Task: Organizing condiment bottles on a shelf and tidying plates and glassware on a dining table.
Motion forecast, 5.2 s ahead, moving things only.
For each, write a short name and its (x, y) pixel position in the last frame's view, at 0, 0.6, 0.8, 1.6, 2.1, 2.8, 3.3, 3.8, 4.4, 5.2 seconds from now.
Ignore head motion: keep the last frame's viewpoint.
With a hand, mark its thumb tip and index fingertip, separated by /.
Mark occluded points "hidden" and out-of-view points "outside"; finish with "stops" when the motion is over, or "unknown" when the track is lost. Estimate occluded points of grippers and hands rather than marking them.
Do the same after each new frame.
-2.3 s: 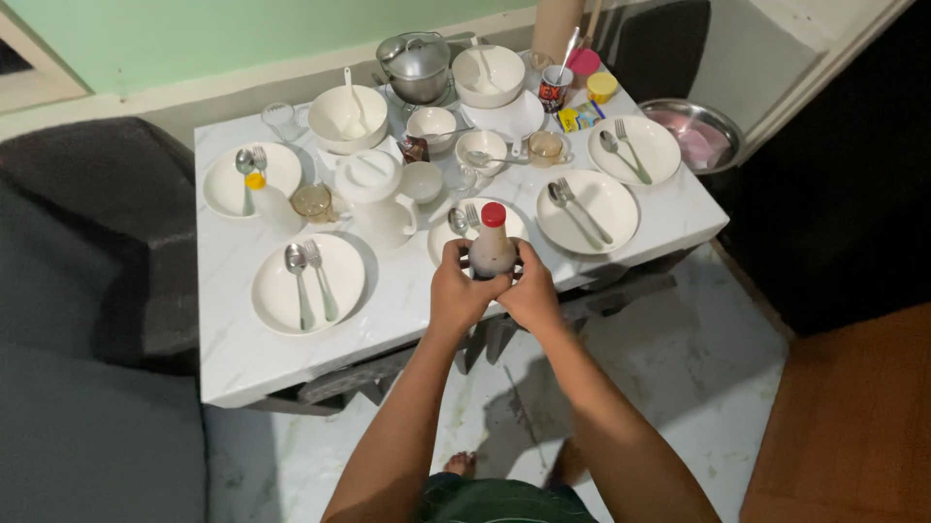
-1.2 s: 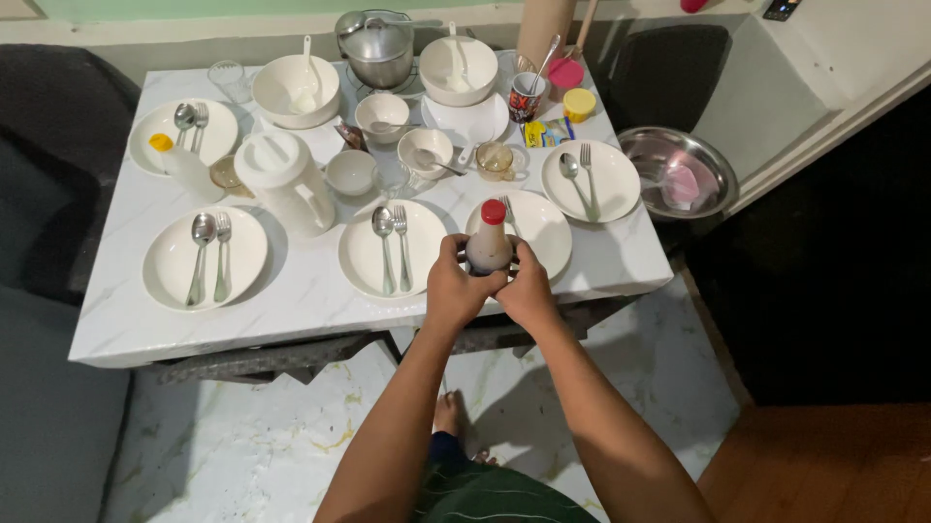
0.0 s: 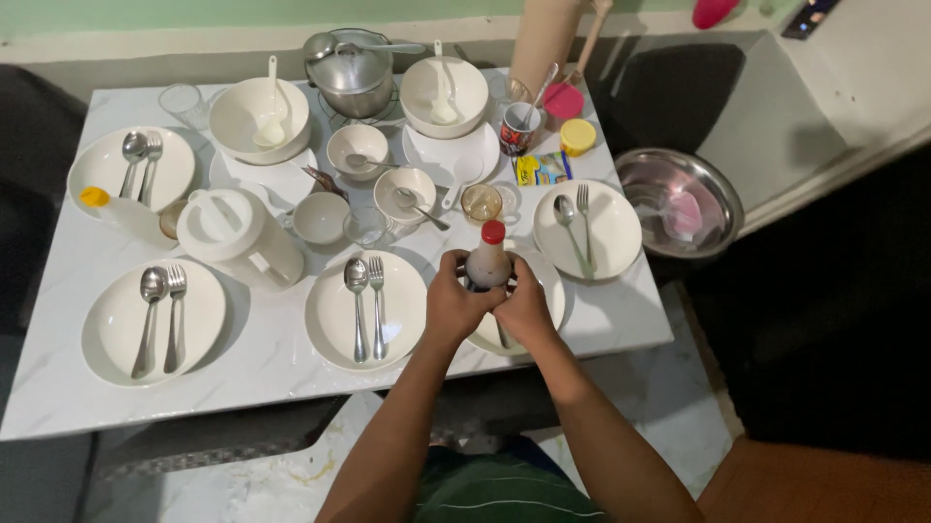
red-capped soy sauce bottle: (489, 264) (477, 242) (463, 228) (457, 171) (476, 180) (485, 189) (484, 188) (477, 182) (471, 188) (471, 188)
left hand: (499, 291)/(468, 258) (499, 259)/(459, 238) (491, 242)/(443, 232) (495, 174)/(445, 169) (501, 188)/(464, 163) (505, 202)/(473, 171) (504, 200)/(471, 173) (493, 200)/(465, 172) (485, 238)/(465, 220) (386, 387)/(380, 367)
right hand: (480, 297)/(500, 254) (501, 280)/(502, 235) (500, 251)/(498, 230) (491, 231)/(489, 193) (484, 220)/(484, 188) (488, 217)/(489, 189) (486, 214)/(488, 185) (481, 208)/(490, 185) (492, 228)/(496, 209) (419, 325)/(422, 327)

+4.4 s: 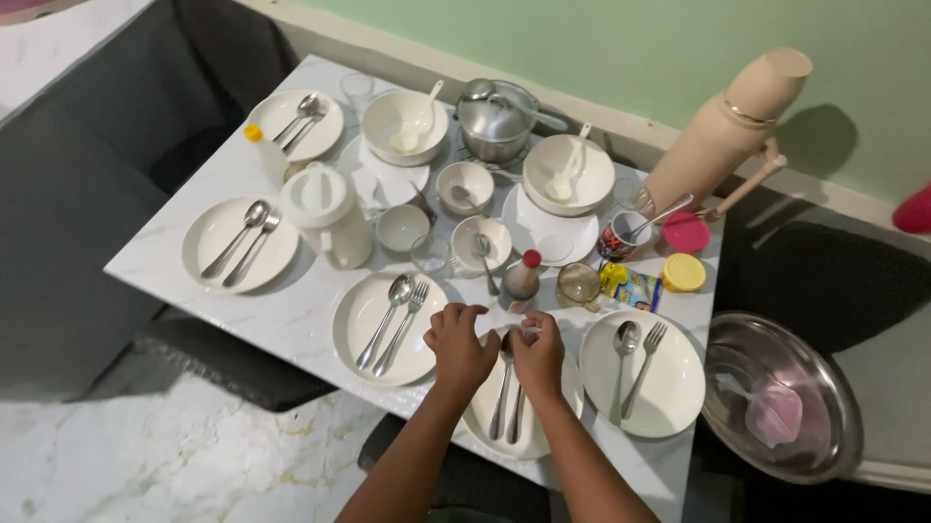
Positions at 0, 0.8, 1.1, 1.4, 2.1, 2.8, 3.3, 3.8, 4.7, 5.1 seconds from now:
left hand: (493, 338)/(483, 311) (323, 421)/(330, 400) (238, 471)/(243, 452) outside/(140, 509) outside outside outside outside outside outside
right hand: (514, 330)/(528, 314) (384, 384)/(390, 387) (298, 425)/(316, 439) (192, 482)/(221, 493) (24, 519)/(61, 519) outside/(2, 411) outside outside outside outside

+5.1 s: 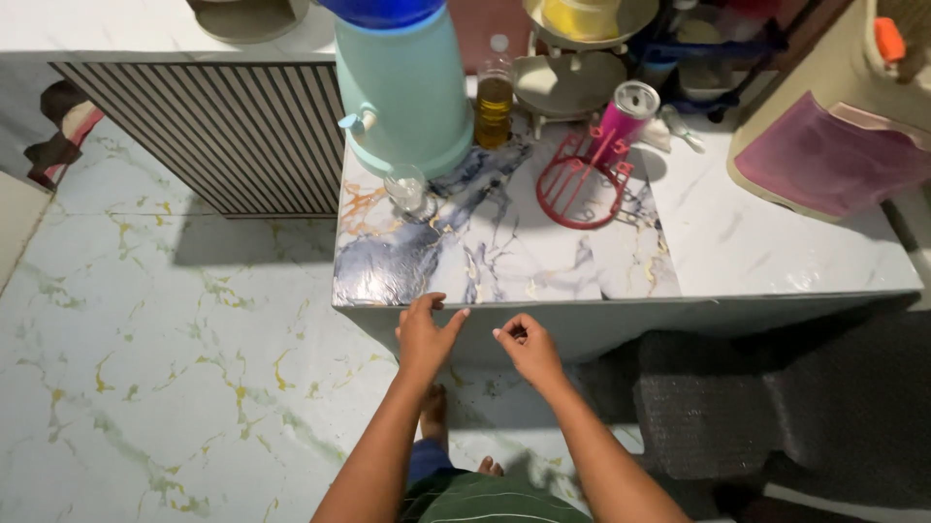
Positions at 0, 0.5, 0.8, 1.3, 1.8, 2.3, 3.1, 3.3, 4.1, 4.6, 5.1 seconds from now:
clear ribbed drinking glass: (407, 189) (407, 189) (407, 201) (429, 202) (459, 199) (474, 217) (485, 312) (496, 341) (547, 511) outside outside
left hand: (465, 315)/(443, 299) (424, 224)/(376, 200) (421, 203)/(385, 180) (439, 201)/(410, 179) (477, 199)/(440, 173) (482, 225)/(456, 186) (464, 353)/(459, 293) (476, 391)/(472, 325) outside outside outside
right hand: (496, 332)/(506, 336) (448, 261)/(454, 258) (441, 246)/(447, 243) (443, 218)/(455, 193) (451, 211)/(458, 180) (458, 228)/(476, 193) (472, 344)/(484, 315) (479, 373)/(494, 347) outside outside outside

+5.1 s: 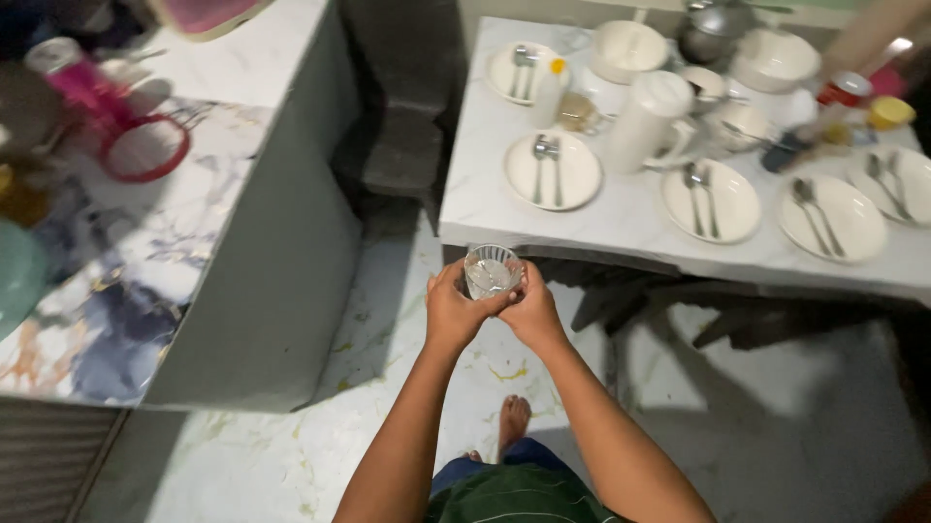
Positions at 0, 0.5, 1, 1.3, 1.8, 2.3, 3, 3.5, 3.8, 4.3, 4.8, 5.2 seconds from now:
clear ribbed drinking glass: (492, 273) (610, 303) (751, 308) (814, 297) (837, 251) (831, 218) (829, 207) (780, 203) (729, 194) (644, 183) (632, 182) (639, 179)
left hand: (511, 297)/(475, 261) (638, 335)/(597, 285) (793, 341)/(741, 293) (855, 328)/(795, 283) (869, 276)/(814, 232) (866, 239)/(818, 203) (880, 219)/(814, 194) (829, 214)/(766, 196) (771, 201)/(714, 188) (672, 189)/(626, 178) (645, 197)/(614, 176) (634, 203)/(619, 171)
right hand: (487, 301)/(504, 266) (600, 330)/(619, 299) (739, 342)/(746, 300) (798, 329)/(812, 294) (825, 289)/(838, 259) (814, 255)/(832, 227) (824, 243)/(828, 209) (784, 236)/(777, 202) (746, 219)/(738, 187) (664, 210)/(655, 181) (652, 215)/(642, 176) (655, 212)/(652, 171)

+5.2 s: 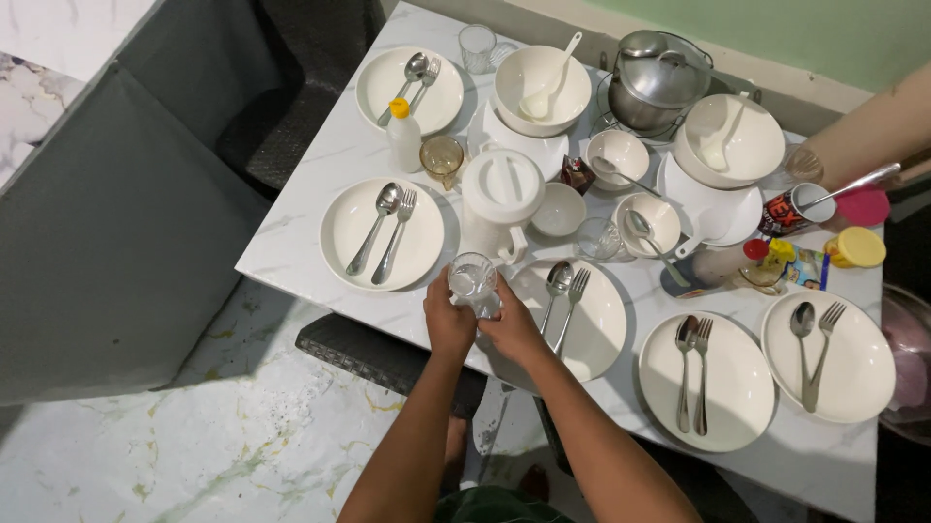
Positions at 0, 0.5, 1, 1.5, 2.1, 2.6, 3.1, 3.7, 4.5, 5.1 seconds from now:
left hand: (458, 310)/(449, 266) (464, 306)/(456, 264) (470, 310)/(458, 268) (498, 316)/(476, 302) (589, 361)/(573, 338) (616, 414)/(604, 392) (591, 435)/(579, 420) (499, 455)/(489, 439) outside/(254, 512) outside/(153, 522)
right hand: (482, 325)/(499, 270) (485, 324)/(501, 271) (485, 323)/(504, 271) (513, 326)/(529, 286) (585, 384)/(591, 364) (615, 452)/(620, 426) (601, 480)/(603, 457) (535, 493)/(538, 470) (316, 509)/(319, 491) (176, 503)/(181, 489)

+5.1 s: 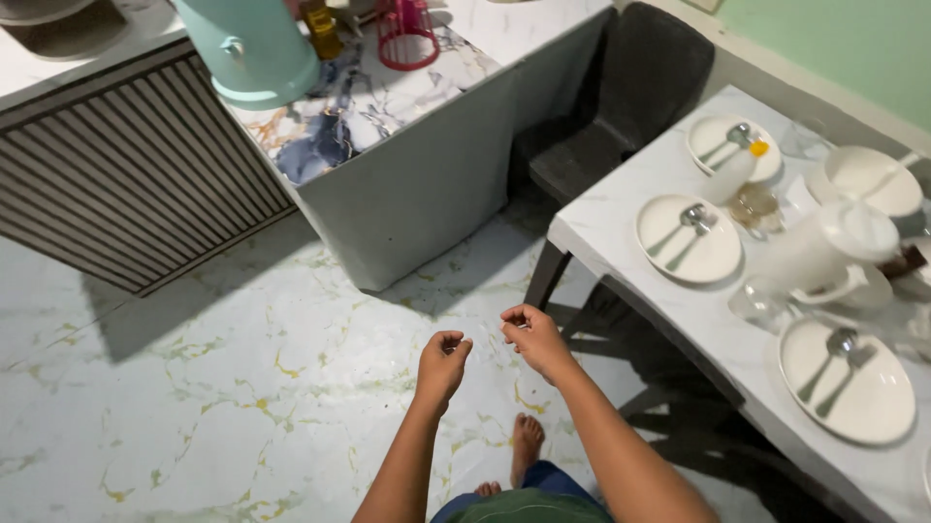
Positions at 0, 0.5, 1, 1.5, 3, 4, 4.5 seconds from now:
left hand: (468, 341)/(462, 337) (448, 268)/(440, 268) (435, 215)/(422, 212) (411, 164)/(401, 160) (411, 40)/(393, 44) outside outside
right hand: (503, 326)/(503, 321) (482, 262)/(481, 260) (458, 208)/(457, 203) (431, 146)/(432, 144) (427, 43)/(427, 46) outside outside

